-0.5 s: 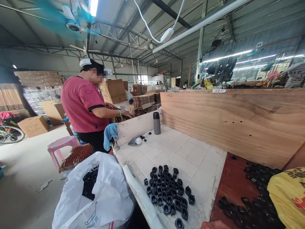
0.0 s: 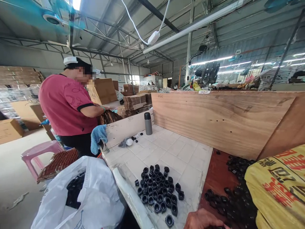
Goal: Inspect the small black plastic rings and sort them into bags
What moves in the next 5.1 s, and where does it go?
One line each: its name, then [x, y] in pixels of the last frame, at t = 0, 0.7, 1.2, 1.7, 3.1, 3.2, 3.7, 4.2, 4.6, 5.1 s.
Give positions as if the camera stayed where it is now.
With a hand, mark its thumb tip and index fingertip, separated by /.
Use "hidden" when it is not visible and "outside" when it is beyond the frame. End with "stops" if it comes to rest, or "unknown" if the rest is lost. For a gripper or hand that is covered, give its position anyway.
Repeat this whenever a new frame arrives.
small black plastic ring: hidden hidden hidden hidden outside outside outside [215, 221] [220, 222] [220, 221]

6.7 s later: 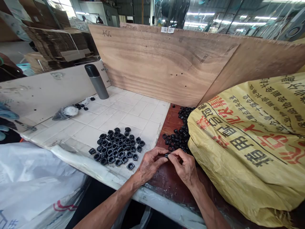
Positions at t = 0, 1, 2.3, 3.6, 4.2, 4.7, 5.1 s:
left hand: [167, 157]/[167, 152] [137, 148]/[143, 143] [160, 159]/[165, 152] [166, 160]/[166, 154] stops
right hand: [170, 156]/[170, 156] [181, 154]/[179, 153] [170, 159]/[164, 154] [169, 156]/[169, 150] [170, 156]/[170, 161] [170, 158]/[169, 161] [168, 158]/[167, 157]

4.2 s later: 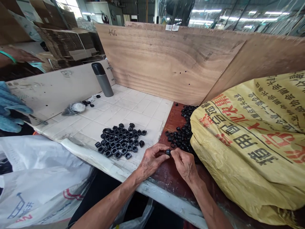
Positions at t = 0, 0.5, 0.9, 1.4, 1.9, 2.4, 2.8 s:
small black plastic ring: hidden hidden hidden hidden hidden [174, 147] [171, 153]
left hand: [169, 156]/[169, 150] [168, 154]/[168, 149] [168, 155]/[169, 150] [145, 144]/[149, 143] [172, 148]/[174, 148] [171, 152]/[173, 150] [170, 157]/[171, 151]
right hand: [172, 152]/[172, 156] [172, 153]/[171, 156] [171, 153]/[170, 152] [193, 145]/[192, 147] [185, 158]/[182, 157] [181, 148]/[179, 144] [176, 153]/[173, 151]

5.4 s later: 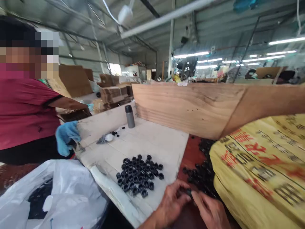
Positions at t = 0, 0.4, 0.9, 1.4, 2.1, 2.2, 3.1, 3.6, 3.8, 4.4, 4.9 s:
small black plastic ring: hidden hidden hidden hidden [182, 186] [182, 186] [188, 187] [190, 189] stops
small black plastic insert: hidden hidden hidden hidden [200, 195] [199, 195] [196, 187] hidden hidden hidden hidden
left hand: [190, 198]/[189, 191] [190, 198]/[189, 190] [184, 198]/[191, 194] [179, 183]/[183, 180] [182, 193]/[185, 182] [184, 191]/[185, 183] [189, 190]/[188, 183] [191, 193]/[189, 186] [191, 193]/[189, 187] [191, 193]/[189, 186] [191, 194]/[191, 189]
right hand: [192, 199]/[190, 199] [193, 193]/[193, 198] [189, 197]/[190, 199] [210, 200]/[206, 193] [204, 200]/[200, 196] [204, 200]/[199, 196] [197, 190]/[196, 183] [194, 192]/[191, 188] [194, 193]/[195, 190] [196, 193]/[197, 196] [194, 190]/[194, 196]

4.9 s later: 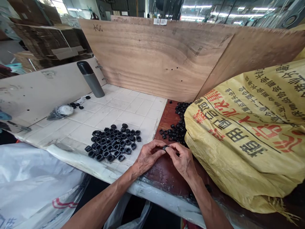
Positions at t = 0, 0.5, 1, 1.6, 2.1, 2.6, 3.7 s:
small black plastic ring: [165, 148] [164, 147] [164, 146] [164, 148] [149, 150] [134, 152] [134, 152]
small black plastic ring: hidden hidden hidden hidden hidden [160, 142] [159, 150]
left hand: [165, 151]/[165, 147] [166, 150]/[165, 146] [164, 149]/[164, 146] [164, 150]/[165, 147] [147, 148]/[151, 147] [158, 145]/[163, 141] [161, 154]/[161, 146]
right hand: [168, 147]/[168, 151] [168, 148]/[168, 155] [167, 149]/[171, 159] [166, 149]/[166, 149] [178, 148]/[174, 146] [169, 151]/[167, 143] [172, 156]/[169, 156]

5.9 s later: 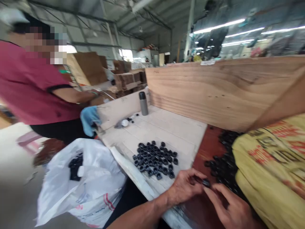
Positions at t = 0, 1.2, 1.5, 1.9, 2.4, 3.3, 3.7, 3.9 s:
small black plastic ring: [206, 183] [179, 179] [174, 178] stops
small black plastic ring: hidden hidden hidden hidden hidden [208, 181] [212, 189] [213, 190]
left hand: [209, 190]/[206, 180] [183, 183]/[188, 180] [198, 197]/[202, 193] [211, 186]/[215, 179] [207, 175]/[219, 170] [209, 189]/[213, 191] [210, 194]/[213, 185] [211, 195]/[213, 186]

